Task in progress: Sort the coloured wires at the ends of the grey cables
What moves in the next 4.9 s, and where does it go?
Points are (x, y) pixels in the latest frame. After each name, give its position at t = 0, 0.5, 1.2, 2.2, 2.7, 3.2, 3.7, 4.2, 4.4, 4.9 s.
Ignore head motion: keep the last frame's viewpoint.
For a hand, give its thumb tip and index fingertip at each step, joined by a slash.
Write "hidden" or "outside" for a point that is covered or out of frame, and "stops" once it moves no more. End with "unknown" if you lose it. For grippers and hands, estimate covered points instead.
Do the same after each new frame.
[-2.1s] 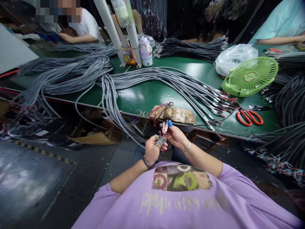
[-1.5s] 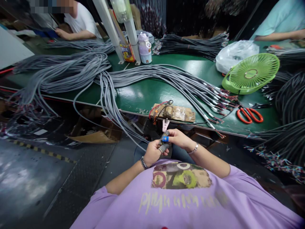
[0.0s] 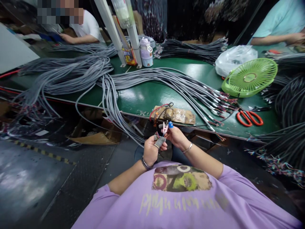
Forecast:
left hand: (163, 138)/(163, 140) (163, 140)/(163, 142) (163, 141)/(163, 143) (165, 145)/(164, 147) (159, 140)/(159, 143) (165, 138)/(164, 142) (167, 139)/(165, 143) (163, 137)/(163, 140) stops
right hand: (169, 122)/(163, 130) (168, 125)/(163, 133) (166, 141)/(164, 139) (162, 141)/(165, 141) (163, 143)/(166, 142) (169, 121)/(162, 129) (171, 120)/(163, 128) stops

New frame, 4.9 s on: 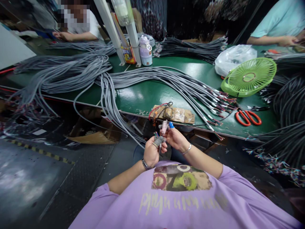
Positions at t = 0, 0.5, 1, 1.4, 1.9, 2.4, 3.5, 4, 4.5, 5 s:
bunch of grey cables with coloured wire ends: (112, 113) (112, 113) (111, 113) (112, 112) (112, 114) (108, 104) (120, 80) stops
bunch of grey cables with coloured wire ends: hidden hidden hidden hidden hidden hidden (156, 78) (153, 86) (119, 87) (125, 99)
left hand: (163, 137)/(163, 140) (166, 143)/(165, 146) (162, 140)/(162, 142) (165, 137)/(164, 140) (162, 141)/(161, 143) (147, 124)/(147, 123) (161, 82)/(164, 78) (159, 87)/(160, 86) (129, 86)/(128, 90) (167, 128)/(171, 123)
right hand: (170, 122)/(162, 128) (165, 139)/(166, 140) (169, 125)/(164, 131) (168, 120)/(162, 126) (172, 123)/(166, 130) (183, 119)/(181, 123) (187, 115)/(182, 114) stops

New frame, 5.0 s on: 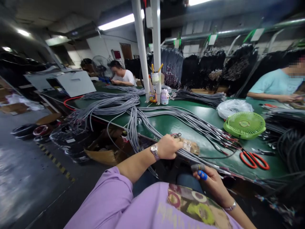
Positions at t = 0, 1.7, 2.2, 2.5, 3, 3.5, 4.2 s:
bunch of grey cables with coloured wire ends: (149, 125) (138, 137) stops
left hand: (175, 152)/(179, 149) (160, 162)/(165, 165) (170, 172)/(169, 176) (171, 179)/(166, 181) (168, 176)/(165, 181) (170, 176)/(166, 181) (169, 167)/(166, 172)

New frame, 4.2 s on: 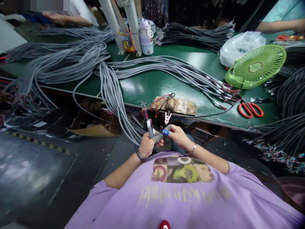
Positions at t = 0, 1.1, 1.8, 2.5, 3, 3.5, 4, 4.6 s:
right hand: (163, 132)/(165, 133) (162, 132)/(164, 134) (163, 134)/(164, 134) (162, 133)/(165, 134) (166, 134)/(164, 134) (171, 128)/(174, 131) (164, 133)/(166, 134) (173, 117)/(168, 124)

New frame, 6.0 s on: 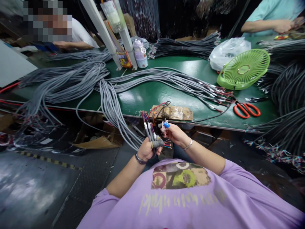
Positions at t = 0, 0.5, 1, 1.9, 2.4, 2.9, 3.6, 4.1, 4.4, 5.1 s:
left hand: (163, 142)/(160, 144) (165, 137)/(163, 139) (165, 142)/(162, 145) (165, 136)/(164, 141) (162, 139)/(161, 142) (165, 136)/(164, 139) (160, 139)/(160, 142) (162, 135)/(162, 140) (163, 136)/(162, 142) (165, 143)/(163, 145)
right hand: (164, 123)/(162, 127) (166, 118)/(162, 124) (167, 120)/(162, 127) (166, 119)/(162, 126) (167, 121)/(166, 127) (165, 117)/(161, 124) (165, 120)/(161, 126) (167, 116)/(162, 124) (169, 117)/(162, 126) (162, 139)/(164, 140)

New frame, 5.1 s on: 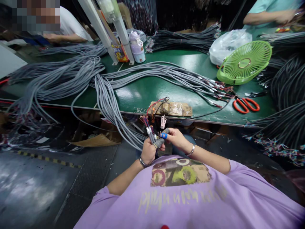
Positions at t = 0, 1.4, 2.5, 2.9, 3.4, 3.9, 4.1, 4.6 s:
right hand: (161, 136)/(163, 137) (169, 114)/(162, 123) (167, 121)/(161, 129) (160, 136)/(161, 137) (161, 137)/(164, 138) (163, 135)/(162, 137) (161, 135)/(164, 137) (160, 134)/(161, 135)

